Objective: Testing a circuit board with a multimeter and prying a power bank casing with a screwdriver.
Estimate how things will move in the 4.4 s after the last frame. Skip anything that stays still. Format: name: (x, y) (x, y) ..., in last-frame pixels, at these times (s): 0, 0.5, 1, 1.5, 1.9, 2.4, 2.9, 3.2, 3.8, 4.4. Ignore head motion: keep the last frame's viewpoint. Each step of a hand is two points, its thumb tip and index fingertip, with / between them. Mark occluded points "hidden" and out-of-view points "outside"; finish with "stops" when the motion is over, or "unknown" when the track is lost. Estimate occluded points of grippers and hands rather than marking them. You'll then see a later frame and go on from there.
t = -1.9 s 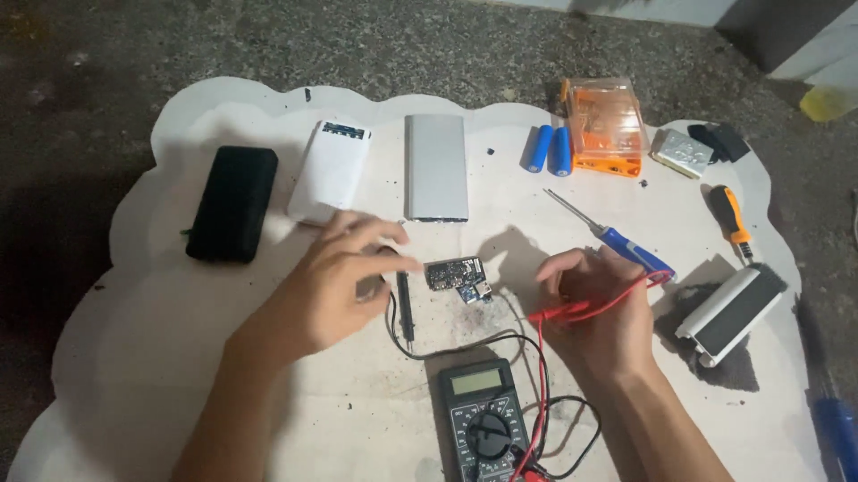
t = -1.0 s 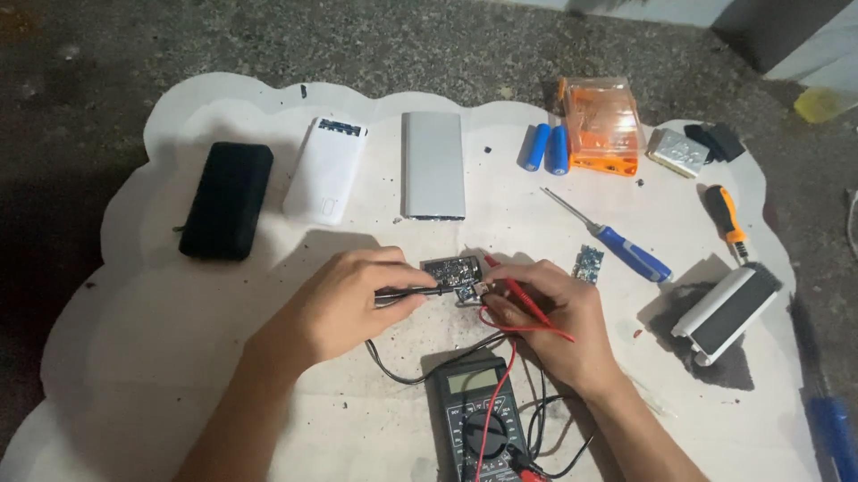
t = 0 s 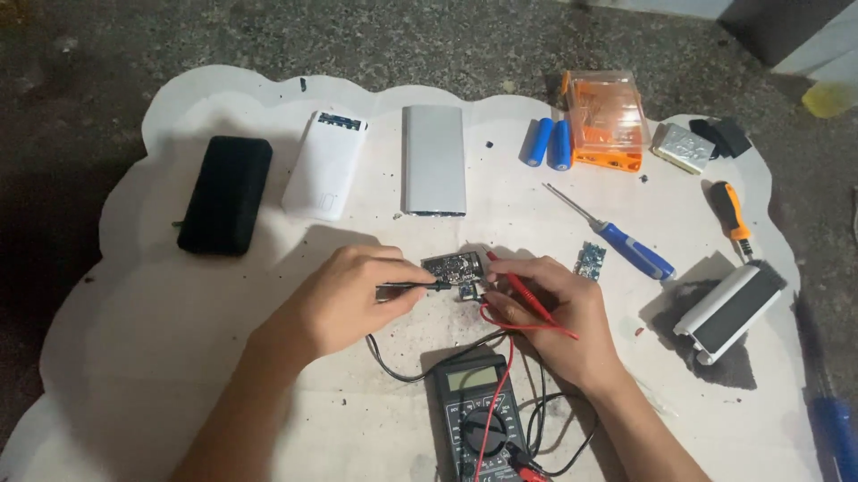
black multimeter probe: (409, 285) (409, 288) (410, 288) (410, 287) (404, 280) (450, 279) (425, 272) (438, 285) (436, 284) (428, 276)
red multimeter probe: (524, 291) (529, 277) (524, 282) (522, 279) (563, 260) (566, 262) (551, 278) (545, 280) stops
left hand: (416, 290)/(433, 286) (416, 293)/(431, 288) (415, 292)/(430, 289) (415, 291)/(428, 289) (421, 284)/(441, 266) (425, 286)/(479, 261) (437, 252)/(465, 280) (450, 272)/(467, 299) (449, 270)/(465, 301) (438, 256)/(462, 282)
right hand: (485, 300)/(483, 269) (486, 284)/(483, 278) (491, 285)/(486, 284) (490, 288)/(486, 283) (540, 254)/(530, 264) (537, 259)/(532, 270) (528, 262)/(514, 281) (519, 269)/(506, 284) stops

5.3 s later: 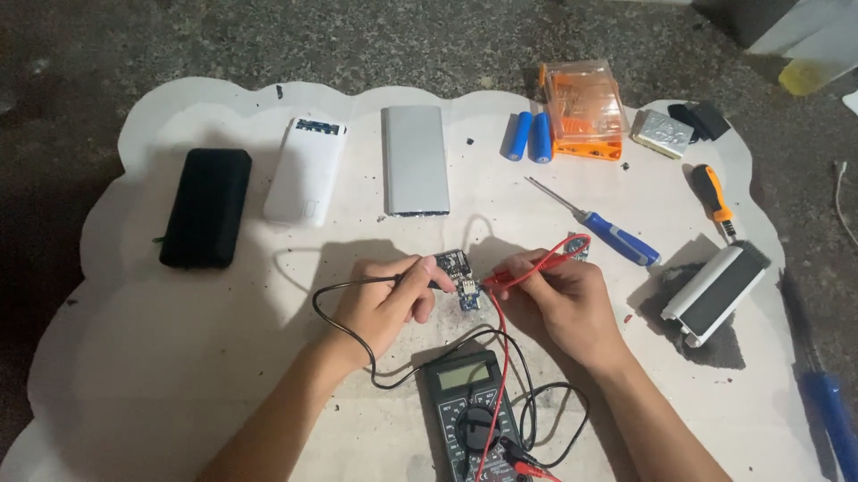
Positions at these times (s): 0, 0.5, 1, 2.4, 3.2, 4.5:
black multimeter probe: (418, 278) (418, 277) (419, 277) (420, 275) (425, 283) (390, 252)
red multimeter probe: (527, 270) (528, 271) (531, 268) (529, 270) (528, 274) (601, 237)
small blue USB board: (468, 293) (468, 293) (468, 293) (468, 293) (468, 293) (550, 223)
left hand: (426, 260)/(447, 291) (426, 259)/(446, 292) (429, 261)/(448, 296) (427, 259)/(446, 292) (434, 264)/(454, 295) (392, 227)/(417, 259)
right hand: (507, 261)/(495, 269) (508, 267)/(497, 277) (506, 265)/(495, 274) (499, 266)/(489, 277) (498, 270)/(489, 274) (542, 241)/(577, 210)

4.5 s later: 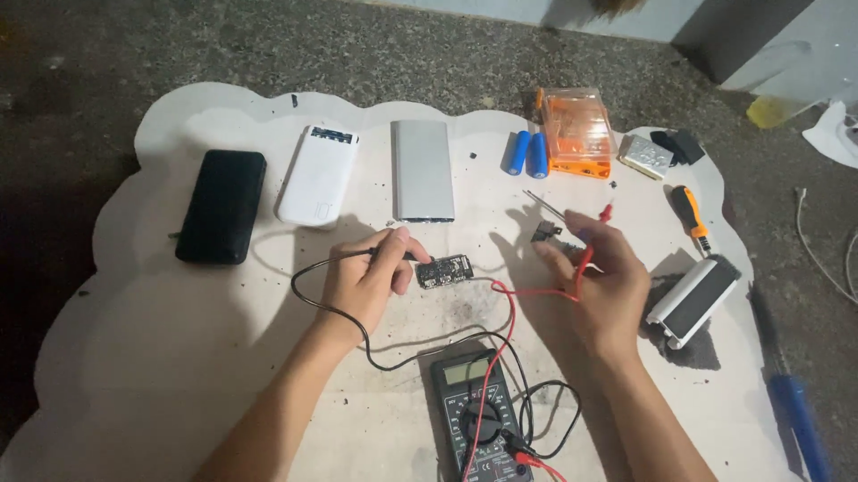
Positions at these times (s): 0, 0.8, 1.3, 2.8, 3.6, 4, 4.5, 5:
black multimeter probe: (398, 254) (396, 255) (395, 258) (396, 268) (419, 246) (397, 240) (393, 253) (409, 264)
red multimeter probe: (591, 246) (522, 257) (517, 258) (516, 243) (524, 263) (520, 268) (524, 269) (526, 274)
black circuit board: (444, 272) (443, 272) (445, 268) (447, 266) (443, 265) (421, 258) (428, 254) (428, 254)
long blue circuit board: (568, 256) (568, 256) (568, 256) (478, 255) (486, 278) (482, 282) (472, 282) (471, 281)
left hand: (401, 231)/(423, 261) (405, 232)/(423, 266) (403, 233)/(426, 264) (433, 264)/(426, 291) (438, 291)/(439, 235) (415, 271)/(420, 231) (418, 236)/(430, 254) (432, 251)/(444, 274)
right hand: (538, 249)/(570, 222) (495, 240)/(484, 259) (494, 240)/(482, 255) (487, 274)/(484, 235) (482, 311)/(499, 262) (513, 291)/(480, 262) (490, 297)/(483, 263) (544, 237)/(518, 232)

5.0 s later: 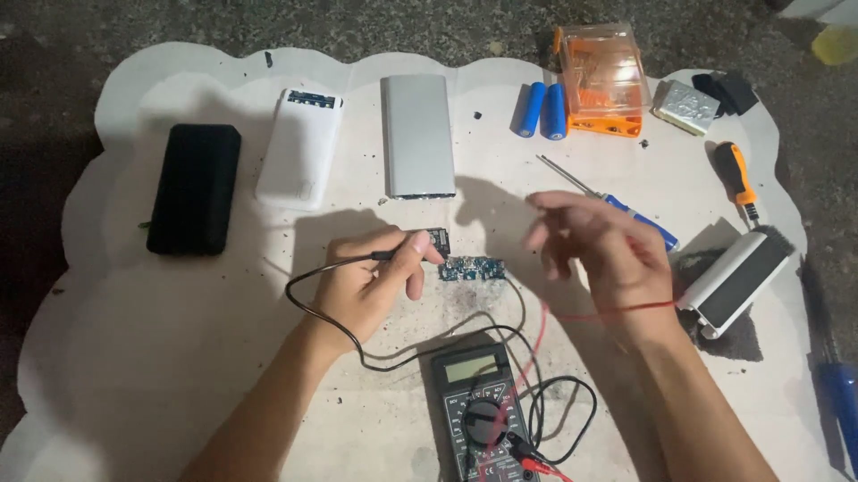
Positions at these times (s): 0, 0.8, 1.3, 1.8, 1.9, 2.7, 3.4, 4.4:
black multimeter probe: (399, 254) (418, 267) stops
left hand: (425, 239)/(441, 264) (439, 250)/(451, 282) stops
right hand: (558, 219)/(527, 210) (530, 240)/(501, 270) (524, 240)/(498, 271) (531, 240)/(505, 270) (535, 238)/(507, 269) (529, 238)/(504, 269) (531, 238)/(508, 268) (547, 231)/(517, 264)

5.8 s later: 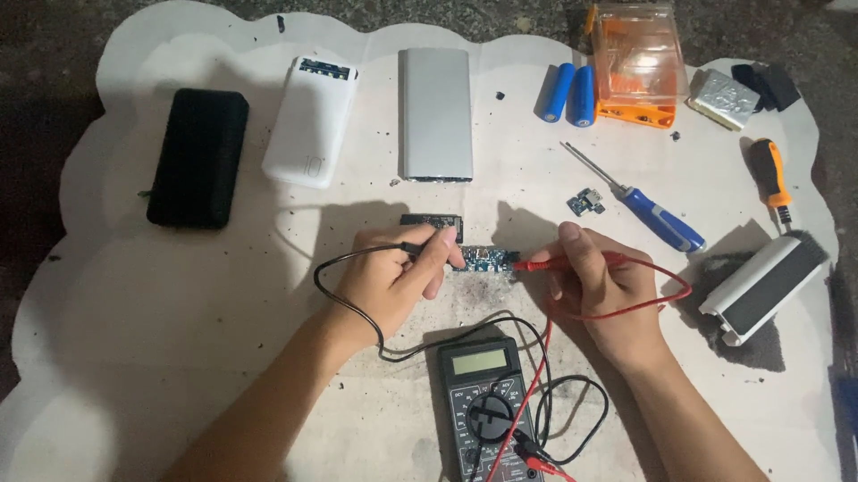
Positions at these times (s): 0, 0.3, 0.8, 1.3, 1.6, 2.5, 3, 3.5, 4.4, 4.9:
right hand: (562, 222)/(532, 255) (564, 223)/(531, 255) (543, 232)/(522, 286) (578, 219)/(541, 251) (566, 221)/(534, 253) (564, 222)/(531, 255) (569, 221)/(534, 251) (565, 225)/(532, 255) (578, 219)/(543, 249) (571, 220)/(542, 250)

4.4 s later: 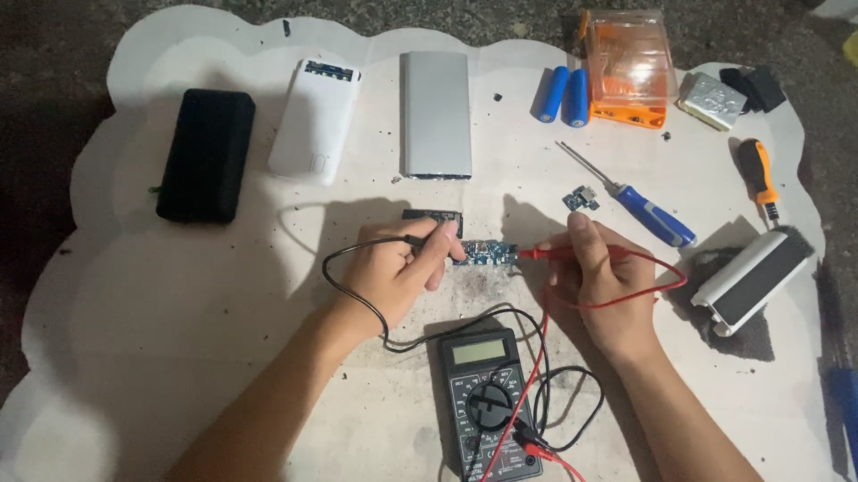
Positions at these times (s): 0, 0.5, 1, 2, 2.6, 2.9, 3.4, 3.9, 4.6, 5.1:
red multimeter probe: (570, 253) (569, 251) (565, 254) (562, 257) (546, 260) (544, 262) (539, 263) (539, 261) (550, 259) (569, 251)
left hand: (450, 226)/(457, 262) (439, 214)/(450, 251) (436, 214)/(447, 251) (442, 216)/(452, 253) (445, 219)/(455, 256) (446, 218)/(456, 255) (448, 220)/(456, 257) (434, 212)/(447, 252) stops
right hand: (573, 214)/(539, 244) (566, 215)/(539, 245) (556, 223)/(527, 249) (557, 224)/(525, 249) (533, 235)/(508, 266) (533, 236)/(504, 261) (532, 238)/(504, 260) (531, 241)/(502, 258) (540, 235)/(511, 259) (568, 211)/(538, 233)

